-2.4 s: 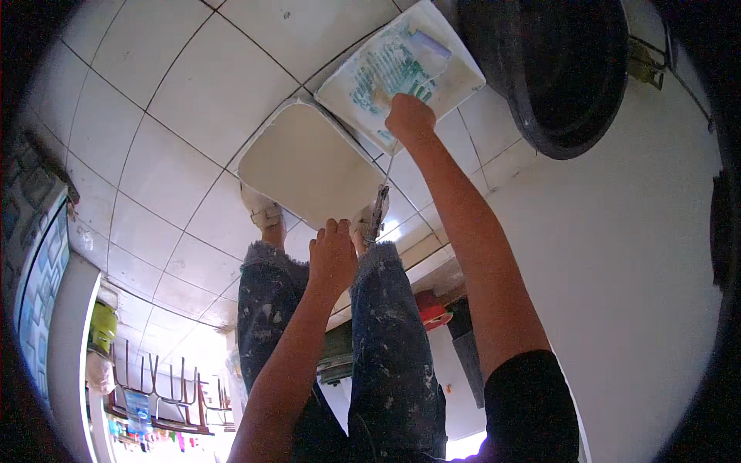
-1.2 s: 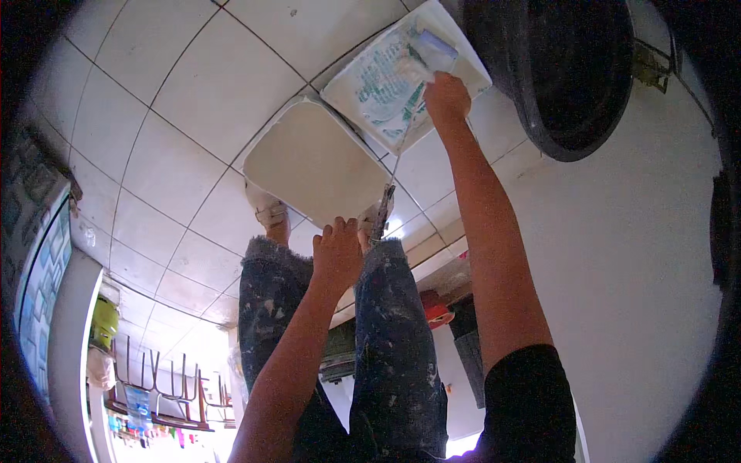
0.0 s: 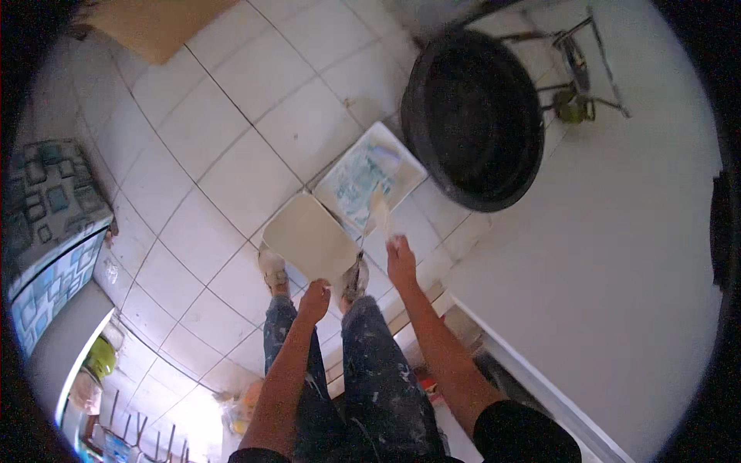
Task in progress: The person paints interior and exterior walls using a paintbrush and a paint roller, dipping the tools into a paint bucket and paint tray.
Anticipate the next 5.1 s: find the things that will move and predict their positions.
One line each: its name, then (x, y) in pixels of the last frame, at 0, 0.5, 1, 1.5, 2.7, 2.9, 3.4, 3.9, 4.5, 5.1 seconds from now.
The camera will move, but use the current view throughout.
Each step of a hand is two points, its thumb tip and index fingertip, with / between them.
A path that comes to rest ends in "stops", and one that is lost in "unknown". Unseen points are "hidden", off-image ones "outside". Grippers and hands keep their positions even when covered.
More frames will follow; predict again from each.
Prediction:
white paintbrush: (382, 215) (305, 368) (172, 392) (138, 433) outside outside outside outside outside outside
left hand: (323, 291)/(321, 284) (275, 431)/(266, 420) unknown
right hand: (384, 242)/(388, 239) (336, 380)/(331, 375) (205, 398)/(206, 399) (143, 433)/(146, 433) outside outside outside outside outside outside

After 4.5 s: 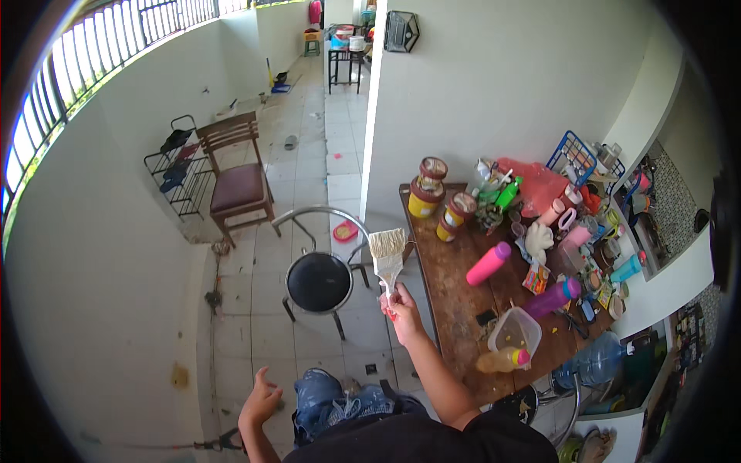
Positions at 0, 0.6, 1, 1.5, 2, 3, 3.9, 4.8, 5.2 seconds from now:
white paintbrush: (388, 265) (390, 180) (384, 164) (405, 121) (403, 93) (397, 83) (401, 100) (415, 79) (432, 78)
left hand: (280, 390)/(266, 368) (235, 242)/(231, 230) (247, 221)/(245, 212) (319, 152)/(323, 137) (385, 94)/(366, 68) (382, 98)/(348, 75) (382, 98)/(348, 78) (382, 100)/(353, 78) (383, 98)/(362, 81)
right hand: (386, 297)/(382, 286) (388, 195)/(379, 199) (381, 176)/(374, 180) (399, 134)/(395, 138) (402, 105)/(397, 110) (397, 94)/(392, 100) (401, 110)/(399, 117) (418, 91)/(416, 98) (438, 90)/(440, 98)

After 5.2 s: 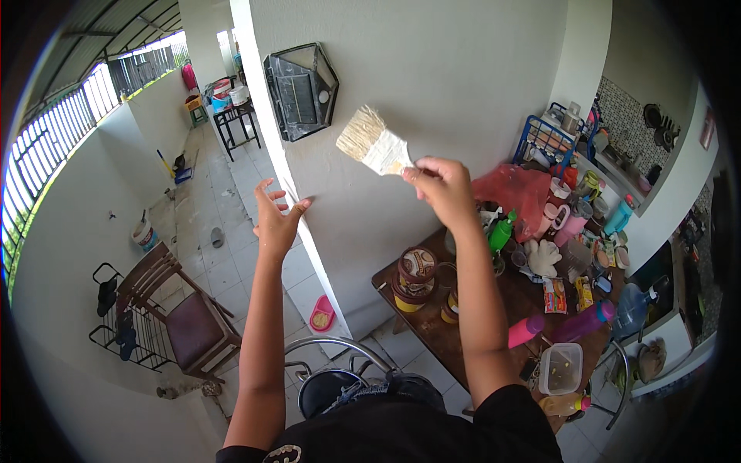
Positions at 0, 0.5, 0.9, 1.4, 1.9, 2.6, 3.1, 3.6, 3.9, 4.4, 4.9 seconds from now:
white paintbrush: (384, 150) (378, 125) (376, 119) (377, 117) (400, 86) (383, 84) (387, 50) (384, 45) (382, 43) (379, 40) (376, 37)
left hand: (311, 202)/(267, 183) (308, 201)/(283, 180) (304, 203)/(281, 184) (305, 204)/(281, 184) (305, 198)/(282, 182) (307, 195)/(279, 182) (307, 203)/(279, 185) stops
right hand: (404, 171)/(410, 179) (401, 139)/(408, 145) (400, 131)/(408, 133) (401, 130)/(410, 132) (430, 99)/(438, 100) (411, 98)/(421, 95) (429, 52)/(434, 44) (419, 52)/(428, 41) (422, 52)/(427, 37) (418, 43)/(422, 25) (420, 39)/(420, 20)

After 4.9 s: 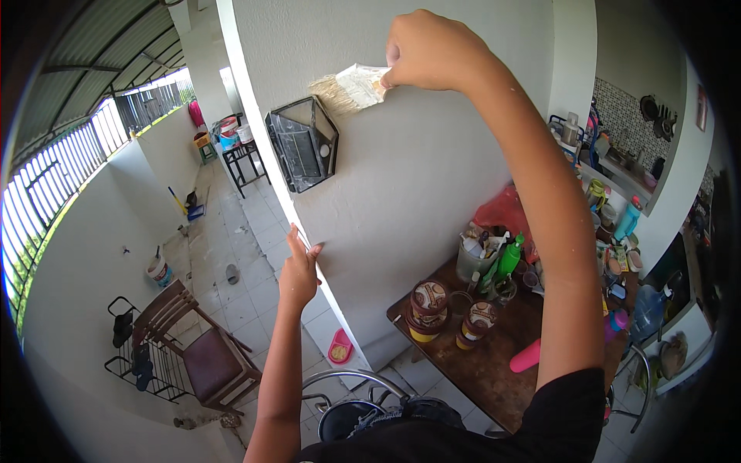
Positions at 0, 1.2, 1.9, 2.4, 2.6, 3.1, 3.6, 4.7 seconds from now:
white paintbrush: (361, 86) (291, 64) (291, 74) (285, 59) (293, 70) (294, 61) (295, 74) (287, 62)
left hand: (318, 242)/(293, 228) (316, 247)/(289, 208) (316, 245)/(289, 207) (317, 245)/(290, 207) (316, 245)/(289, 207) (319, 247)/(292, 210) (319, 243)/(293, 208) (319, 243)/(297, 215)
right hand: (403, 83)/(402, 63) (310, 31)/(324, 23) (315, 43)/(328, 38) (320, 40)/(332, 39) (330, 53)/(341, 51) (339, 46)/(337, 51) (345, 60)/(339, 65) (341, 46)/(333, 55)

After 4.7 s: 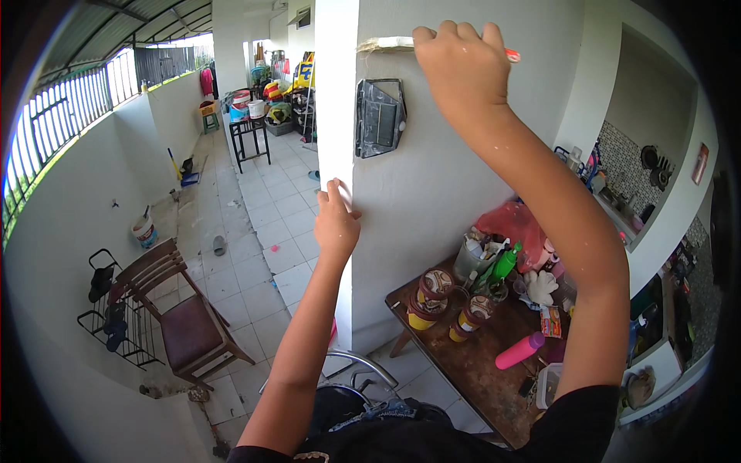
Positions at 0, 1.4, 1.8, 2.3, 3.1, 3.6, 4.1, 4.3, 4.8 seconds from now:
white paintbrush: (399, 44) (441, 23) (424, 57) (440, 52) (438, 82) (447, 96) (457, 111) (439, 118) (438, 124)
right hand: (447, 49)/(442, 54) (455, 22)/(473, 24) (445, 64)/(460, 62) (469, 64)/(484, 61) (449, 101)/(471, 94) (453, 115)/(475, 108) (457, 128)/(480, 123) (443, 132)/(465, 121) (441, 136)/(464, 129)

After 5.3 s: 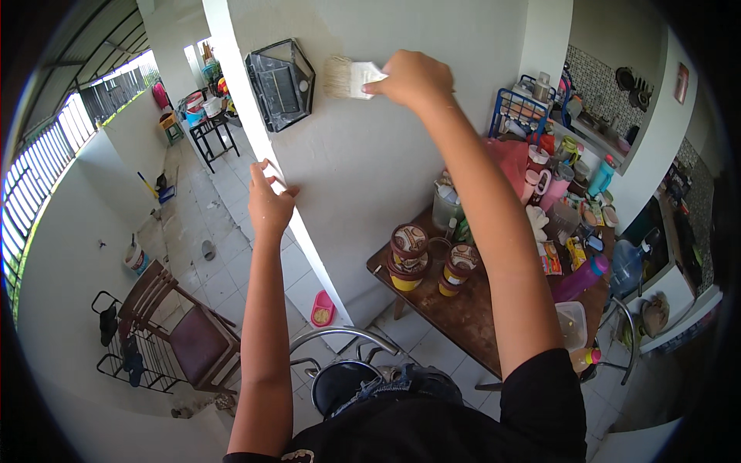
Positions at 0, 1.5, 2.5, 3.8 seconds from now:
white paintbrush: (362, 80) (365, 102) (344, 141) (326, 154)
right hand: (367, 92)/(394, 78) (369, 121)/(399, 121) (347, 157)/(373, 163) (336, 176)/(344, 182)

